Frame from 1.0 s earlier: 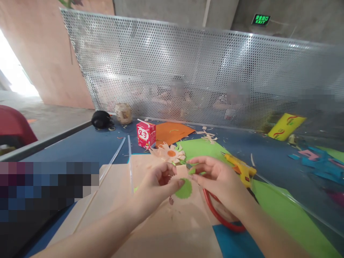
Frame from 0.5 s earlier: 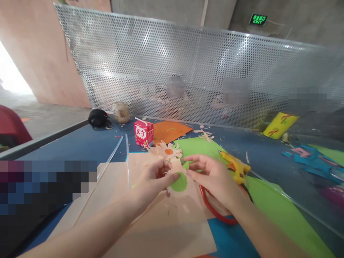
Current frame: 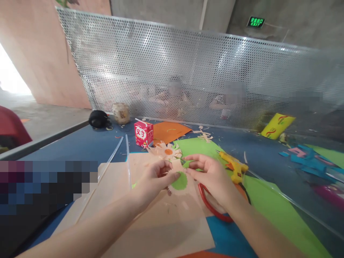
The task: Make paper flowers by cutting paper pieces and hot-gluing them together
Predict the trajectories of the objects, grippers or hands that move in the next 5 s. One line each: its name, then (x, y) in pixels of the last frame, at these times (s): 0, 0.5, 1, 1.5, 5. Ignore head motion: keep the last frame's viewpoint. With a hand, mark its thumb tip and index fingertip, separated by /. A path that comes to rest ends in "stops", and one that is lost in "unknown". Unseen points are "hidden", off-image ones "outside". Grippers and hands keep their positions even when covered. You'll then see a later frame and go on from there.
serrated peach paper flower with green center: (179, 179) (178, 181) (178, 181) (179, 181) (175, 170)
left hand: (181, 172)/(175, 172) (182, 174)/(174, 173) (184, 175)/(173, 174) (184, 174)/(173, 174) (173, 167)/(174, 167)

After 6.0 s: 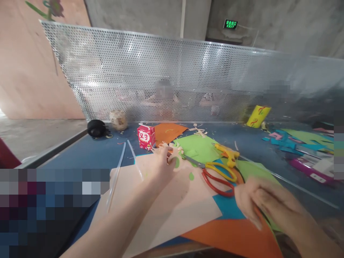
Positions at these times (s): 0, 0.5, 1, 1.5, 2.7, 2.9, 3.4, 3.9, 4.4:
yellow hot glue gun: (229, 153) (229, 153) (229, 149) (237, 130) (205, 147) (205, 150) (206, 152) (204, 153) (203, 154)
small green paper leaf: (191, 176) (191, 176) (186, 167) (182, 158) hidden hidden (171, 151) (174, 153) (174, 154)
left hand: (174, 158)/(175, 153) (185, 168)/(187, 156) (189, 176)/(197, 165) (182, 157)/(181, 154) (180, 158)/(175, 150) (176, 155)/(175, 152) (174, 152)/(170, 151) stops
right hand: (257, 192)/(258, 220) (235, 161)/(239, 173) (229, 155)/(232, 158) (234, 137)/(231, 131) (202, 161)/(199, 157) (203, 161)/(201, 165) (204, 163)/(210, 176) (202, 164)/(206, 175) (201, 165)/(201, 170)

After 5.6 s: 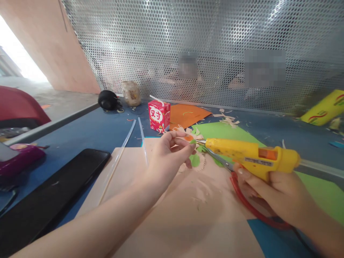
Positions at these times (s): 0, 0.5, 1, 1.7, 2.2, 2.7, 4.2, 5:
yellow hot glue gun: (252, 156) (255, 136) (269, 142) (292, 151) stops
serrated peach paper flower with green center: (195, 160) (195, 160) (195, 160) (197, 162) (212, 169) (211, 170) (194, 158) (193, 163)
small green paper leaf: (193, 143) hidden hidden (217, 173) (225, 192) (224, 193) hidden hidden
small green paper leaf: hidden hidden hidden hidden hidden hidden (229, 156) (223, 177)
left hand: (195, 144)/(186, 138) (199, 141)/(188, 136) (207, 150)/(195, 146) (212, 167)/(214, 164) (226, 183)/(230, 158) (222, 184)/(230, 148) (196, 156)/(188, 133) (196, 162)/(194, 140)
right hand: (239, 170)/(254, 192) (244, 145)/(236, 146) unknown

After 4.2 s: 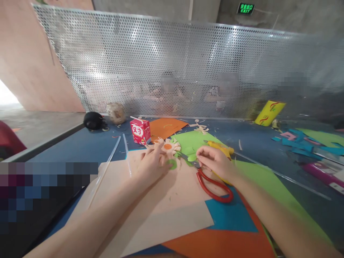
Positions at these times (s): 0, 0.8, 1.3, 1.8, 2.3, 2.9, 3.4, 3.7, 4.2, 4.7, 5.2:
serrated peach paper flower with green center: (173, 164) (171, 168) (174, 165) (182, 169) (183, 169) (182, 171) (181, 166) (184, 168) (187, 178) (184, 180) (190, 181)
small green paper leaf: hidden hidden (176, 155) hidden hidden hidden (192, 170) (192, 177) (191, 167) (189, 160) (188, 163)
small green paper leaf: (192, 158) (185, 173) (195, 155) (191, 166) (188, 162) (190, 166) (198, 163) (203, 162) (198, 162) (198, 163) (196, 164)
left hand: (171, 162)/(165, 143) (171, 166)/(169, 149) (172, 157)/(171, 159) (182, 171)/(189, 174) (179, 169)/(188, 170) (180, 169)/(187, 173) (176, 170)/(188, 172) (173, 171)/(186, 176) (175, 172)/(178, 168) (177, 167)/(177, 163) (180, 171)/(178, 169)
right hand: (198, 157)/(199, 160) (197, 177)/(193, 176) (202, 157)/(203, 161) (194, 159)/(200, 165) (192, 164)/(198, 170) (195, 169)/(188, 163) (207, 155)/(205, 155) (209, 160)/(204, 160) (207, 164)/(204, 162) (204, 163)/(204, 164) (202, 166)/(204, 169)

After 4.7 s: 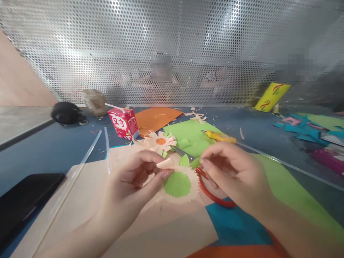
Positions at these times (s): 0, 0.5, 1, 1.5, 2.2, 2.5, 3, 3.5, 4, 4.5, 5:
serrated peach paper flower with green center: (178, 184) (186, 184) (186, 186) (183, 181) (181, 185) (181, 185) (181, 185) (181, 185) (182, 187) stops
small green paper leaf: (184, 161) (182, 163) (183, 166) (181, 162) (184, 164) (184, 164) (184, 164) (184, 164) (186, 169) stops
left hand: (166, 171)/(166, 167) (171, 176)/(168, 174) (173, 177)/(169, 176) (173, 172)/(166, 172) (173, 174)/(168, 173) (173, 174)/(169, 173) (174, 173)/(169, 173) (173, 175)/(169, 175) (175, 176)/(172, 176) (178, 176)/(171, 179) (180, 175)/(171, 179)
right hand: (204, 162)/(205, 164) (202, 167)/(204, 172) (205, 162)/(202, 170) (198, 166)/(197, 174) (198, 165)/(197, 173) (197, 164)/(192, 168) (199, 164)/(197, 172) (198, 167)/(195, 168) (191, 175)/(191, 171) (191, 174)/(191, 169) (190, 171)/(190, 165)

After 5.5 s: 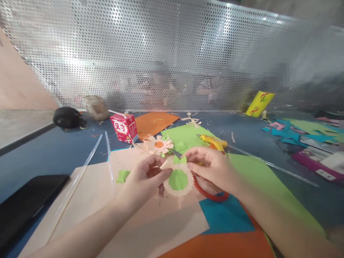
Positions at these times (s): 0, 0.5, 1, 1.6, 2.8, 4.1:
yellow hot glue gun: (216, 143) (216, 143) (216, 143) (214, 143) (243, 133) (230, 150)
serrated peach paper flower with green center: (178, 180) (179, 182) (175, 170) (171, 168) (162, 155) (165, 159)
small green paper leaf: (176, 161) (178, 162) (176, 179) (173, 188) (168, 178) (171, 179)
small green paper leaf: (183, 161) (183, 161) (183, 179) (182, 186) (175, 172) (180, 175)
left hand: (174, 167)/(165, 168) (175, 171)/(166, 172) (164, 172)/(170, 175) (151, 184)/(159, 190) (154, 173)/(163, 175) (161, 182)/(170, 183)
right hand: (188, 163)/(184, 159) (187, 166)/(185, 159) (189, 176)/(184, 168) (211, 146)/(222, 152) (240, 149)/(225, 148) (232, 168)/(224, 170)

